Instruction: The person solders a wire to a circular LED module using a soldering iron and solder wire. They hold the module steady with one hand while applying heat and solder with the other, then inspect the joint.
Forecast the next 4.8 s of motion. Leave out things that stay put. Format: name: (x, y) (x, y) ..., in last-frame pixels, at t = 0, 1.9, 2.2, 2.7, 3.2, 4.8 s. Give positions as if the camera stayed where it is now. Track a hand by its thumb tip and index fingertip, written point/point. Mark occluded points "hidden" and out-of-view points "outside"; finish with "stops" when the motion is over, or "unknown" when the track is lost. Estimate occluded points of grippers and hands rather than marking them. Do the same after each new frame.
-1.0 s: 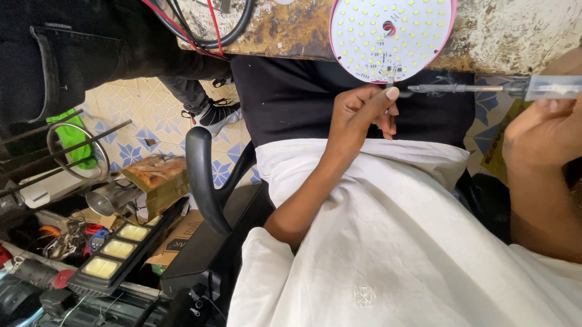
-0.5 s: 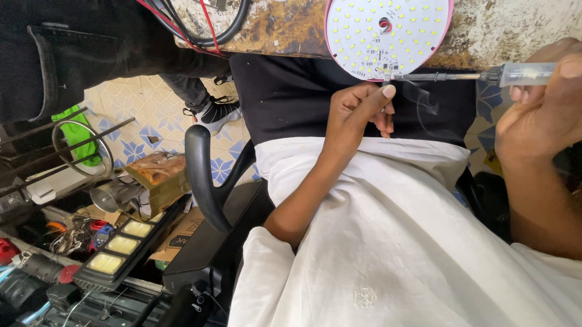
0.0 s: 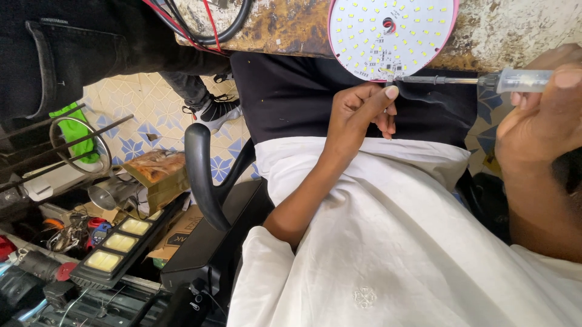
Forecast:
soldering iron with clear handle: (489, 81) (493, 84) (490, 82) (485, 85) (483, 86) (482, 91)
right hand: (553, 77)/(544, 88) (542, 106)/(567, 98) (544, 108)/(561, 98) (541, 101)/(537, 85) (543, 98)/(536, 85) (533, 108)/(540, 91)

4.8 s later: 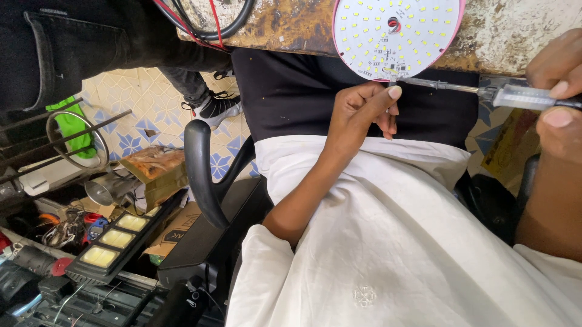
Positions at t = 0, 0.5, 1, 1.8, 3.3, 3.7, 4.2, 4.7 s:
right hand: (539, 112)/(547, 94) (536, 106)/(557, 104) (539, 112)/(540, 100) (537, 120)/(545, 100) (535, 115)/(546, 101) (533, 118)/(545, 105) (543, 119)/(551, 105) (556, 106)/(556, 101)

